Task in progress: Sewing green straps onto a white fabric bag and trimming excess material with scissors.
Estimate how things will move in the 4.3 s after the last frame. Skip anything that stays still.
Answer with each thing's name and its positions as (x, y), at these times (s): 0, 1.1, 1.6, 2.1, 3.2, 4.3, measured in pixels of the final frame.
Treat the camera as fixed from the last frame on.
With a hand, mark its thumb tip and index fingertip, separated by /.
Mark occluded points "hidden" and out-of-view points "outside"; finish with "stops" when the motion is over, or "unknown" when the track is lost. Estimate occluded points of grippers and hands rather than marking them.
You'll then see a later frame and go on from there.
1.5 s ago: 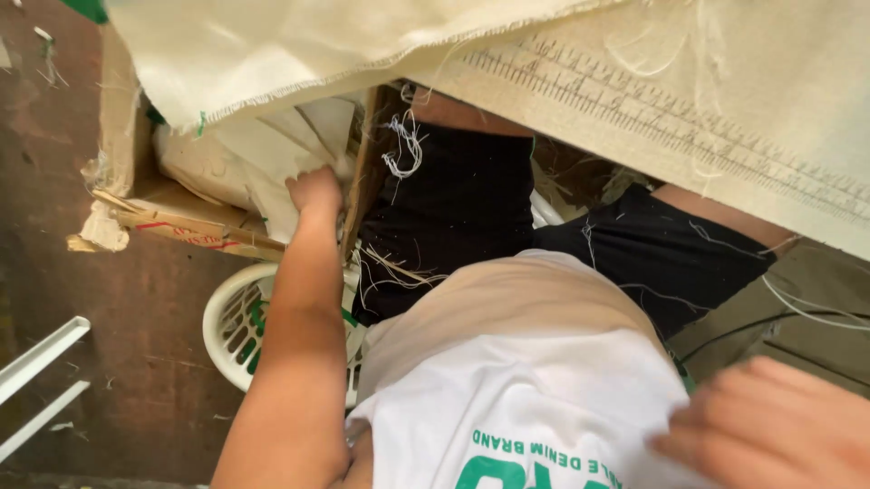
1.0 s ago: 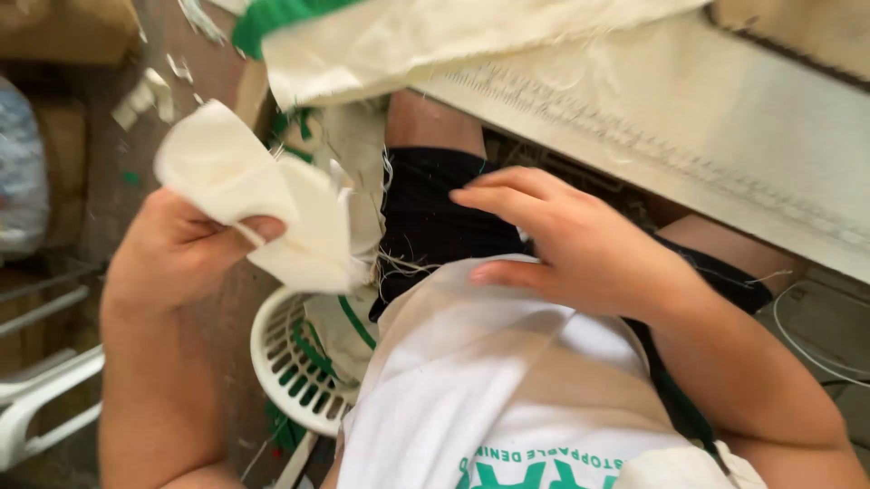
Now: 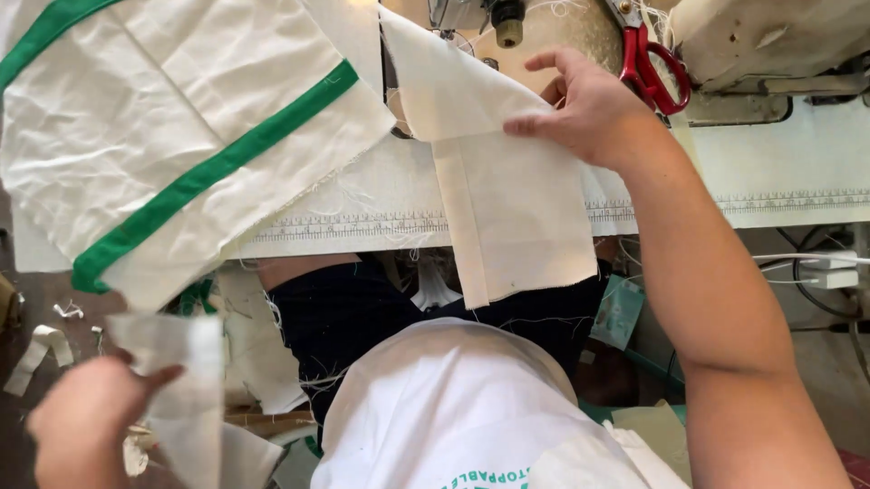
white bag panel with green straps: (177, 129) (102, 139) (133, 131) hidden (68, 337) (401, 196)
hemmed white fabric rectangle: (503, 183) (478, 161) (476, 176) (465, 170) (365, 168) (365, 168)
white fabric scrap: (183, 394) (263, 398) stops
left hand: (182, 347)/(141, 355) (226, 56)/(180, 4) (280, 60)/(257, 9) unknown
right hand: (506, 123)/(523, 94) (477, 193)/(462, 135) (613, 123)/(620, 108) (449, 187)/(436, 138) (269, 258)/(269, 195) (531, 118)/(537, 113)

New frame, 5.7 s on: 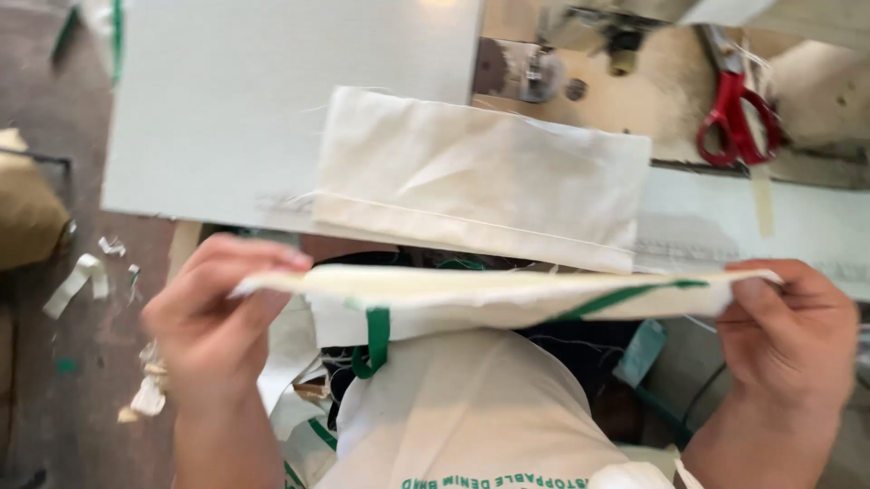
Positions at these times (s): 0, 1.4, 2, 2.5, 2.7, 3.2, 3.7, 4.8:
white bag panel with green straps: (503, 295) (478, 204) (479, 203) (478, 205) (477, 207) (483, 208) (481, 199) (481, 194)
left hand: (295, 273)/(286, 263) (332, 121)/(329, 124) (334, 127)/(331, 124) (332, 127)/(330, 126) (333, 128)/(332, 125) (341, 127)/(334, 117) (348, 105)/(328, 94) (343, 98)/(322, 88)
right hand: (746, 273)/(750, 260) (632, 150)/(669, 132) (636, 145)/(672, 135) (635, 149)/(668, 129) (634, 153)/(669, 130) (626, 162)/(639, 148) (623, 175)/(645, 151) (623, 174)/(646, 150)

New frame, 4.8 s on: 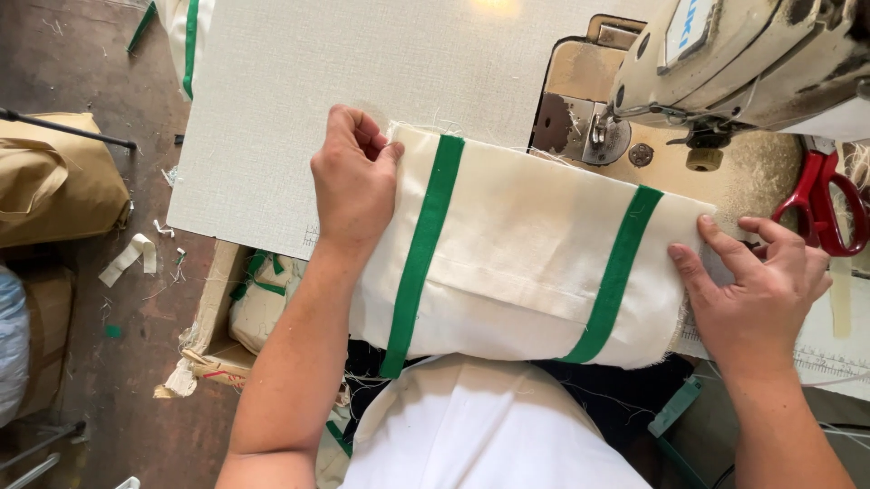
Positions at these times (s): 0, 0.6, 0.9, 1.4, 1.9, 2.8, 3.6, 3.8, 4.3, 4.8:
white bag panel with green straps: (523, 254) (485, 253) (461, 244) (458, 226) (453, 224) (452, 224) (453, 244) (450, 244) (454, 239) (457, 236)
left hand: (396, 147)/(377, 140) (363, 143)/(350, 126) (336, 136)/(323, 122) (569, 234)/(570, 207) (550, 233)/(564, 209) (555, 219)/(563, 198) (542, 178)/(538, 176) (539, 177)/(541, 175) (539, 165)/(544, 171) (538, 163)/(545, 170)
right hand: (679, 246)/(708, 225) (637, 240)/(671, 213) (612, 228)/(644, 204) (614, 223)/(644, 199) (588, 188)/(591, 185) (576, 195)/(573, 193) (575, 197)/(578, 193) (578, 199)/(586, 174) (580, 203)/(591, 154) (563, 221)/(569, 191)

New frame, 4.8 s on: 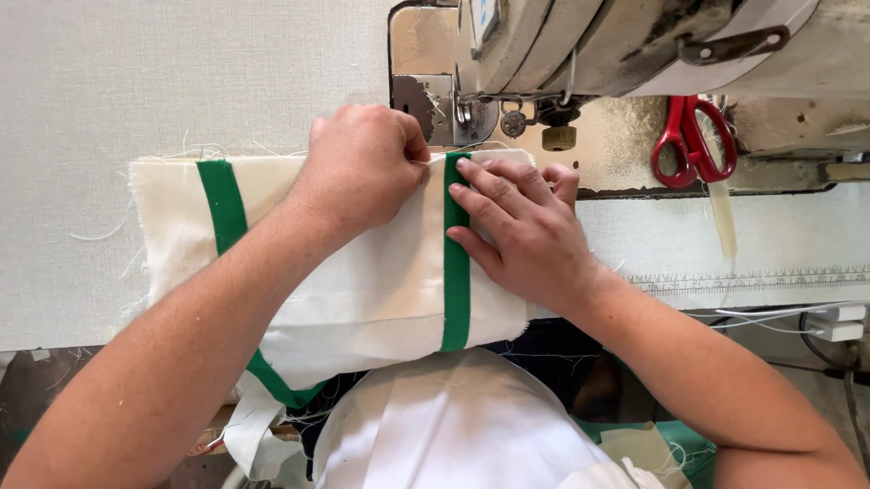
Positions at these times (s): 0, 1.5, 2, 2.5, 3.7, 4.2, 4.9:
white bag panel with green straps: (343, 268) (357, 227) (353, 227) (358, 219) (359, 216) (349, 218) (358, 231)
left hand: (414, 158)/(423, 166) (465, 185)/(454, 129) (480, 212)/(467, 137) (479, 209)/(468, 131) (175, 207)/(136, 227) (203, 271)/(158, 272) (225, 294)/(152, 230)
right hand: (451, 224)/(449, 190) (465, 194)/(473, 129) (719, 187)/(732, 164) (770, 187)/(833, 161) (502, 366)/(500, 338) (506, 351)/(502, 337) (525, 338)/(516, 351)

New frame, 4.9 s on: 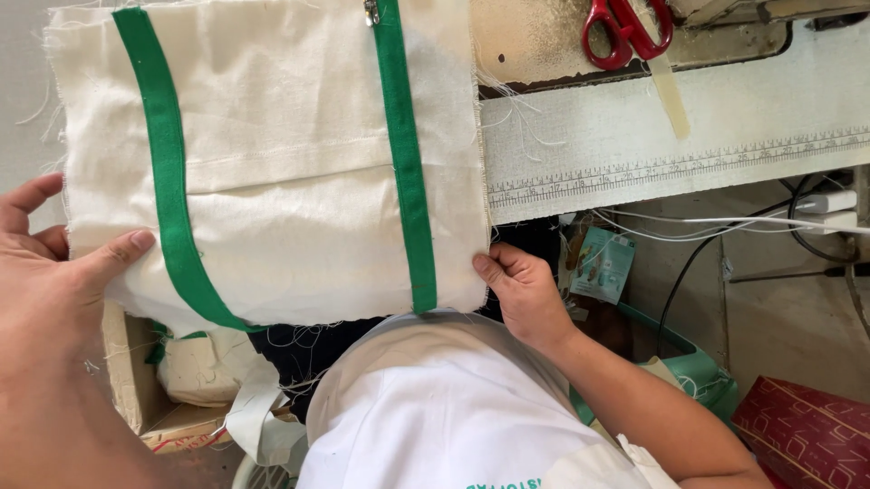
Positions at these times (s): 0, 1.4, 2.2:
white bag panel with green straps: (279, 160) (270, 144) (268, 113)
left hand: (150, 237)/(62, 177) (331, 182)/(335, 148) (380, 174)/(381, 123)
right hand: (478, 260)/(473, 277) (401, 220)/(400, 175) (396, 191)/(391, 122)

